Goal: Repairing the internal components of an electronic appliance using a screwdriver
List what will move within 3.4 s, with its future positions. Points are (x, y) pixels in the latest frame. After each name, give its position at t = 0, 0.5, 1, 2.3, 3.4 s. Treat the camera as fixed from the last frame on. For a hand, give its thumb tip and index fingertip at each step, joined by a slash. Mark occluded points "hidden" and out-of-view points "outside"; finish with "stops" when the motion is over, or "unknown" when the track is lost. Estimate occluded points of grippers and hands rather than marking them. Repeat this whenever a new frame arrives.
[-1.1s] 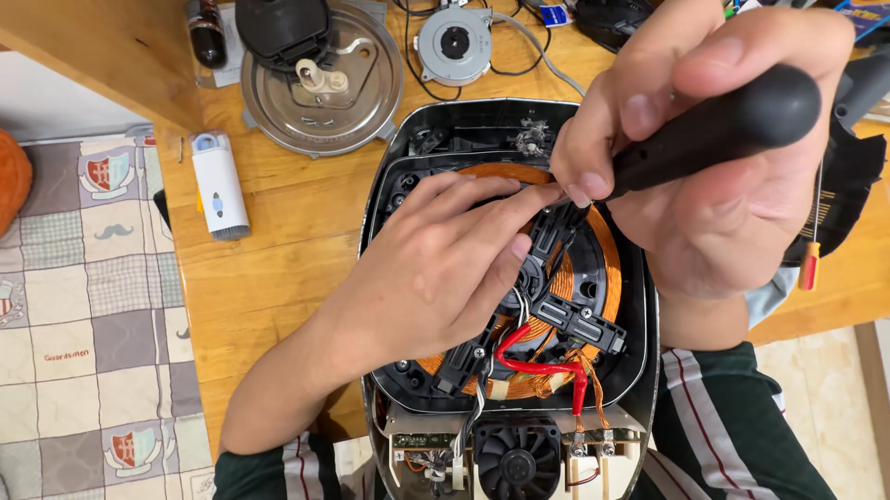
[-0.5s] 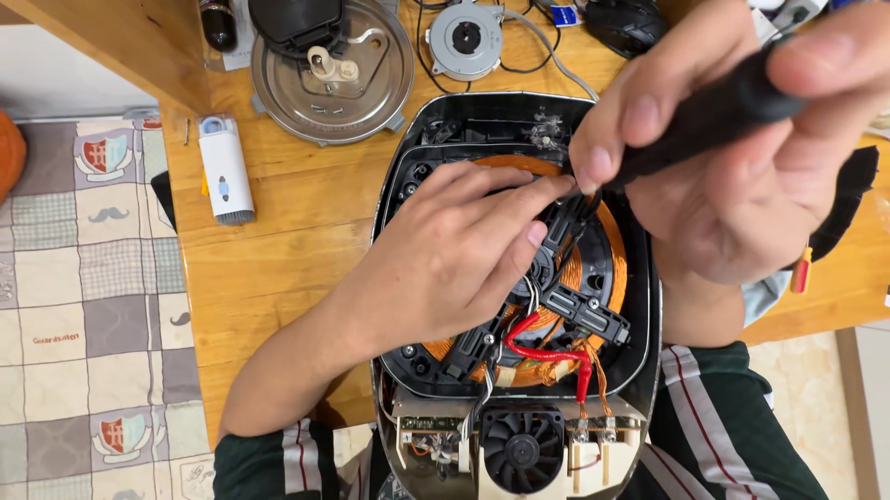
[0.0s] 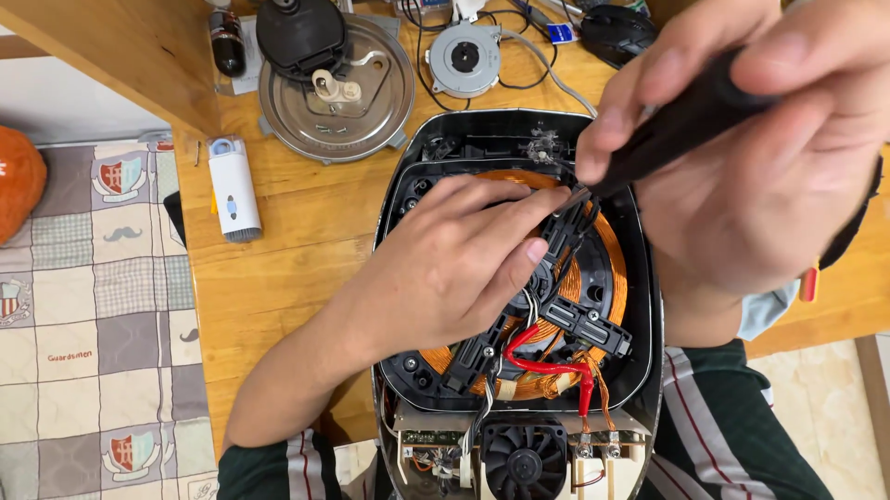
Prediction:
black-handled screwdriver: (665, 136) (670, 137) (676, 157) (676, 145) (668, 141)
left hand: (539, 248)/(560, 194) (548, 263)/(556, 220) stops
right hand: (744, 173)/(781, 104) (774, 148)/(772, 81) (750, 174)/(777, 106) (756, 157)/(766, 109) (781, 128)/(779, 95)

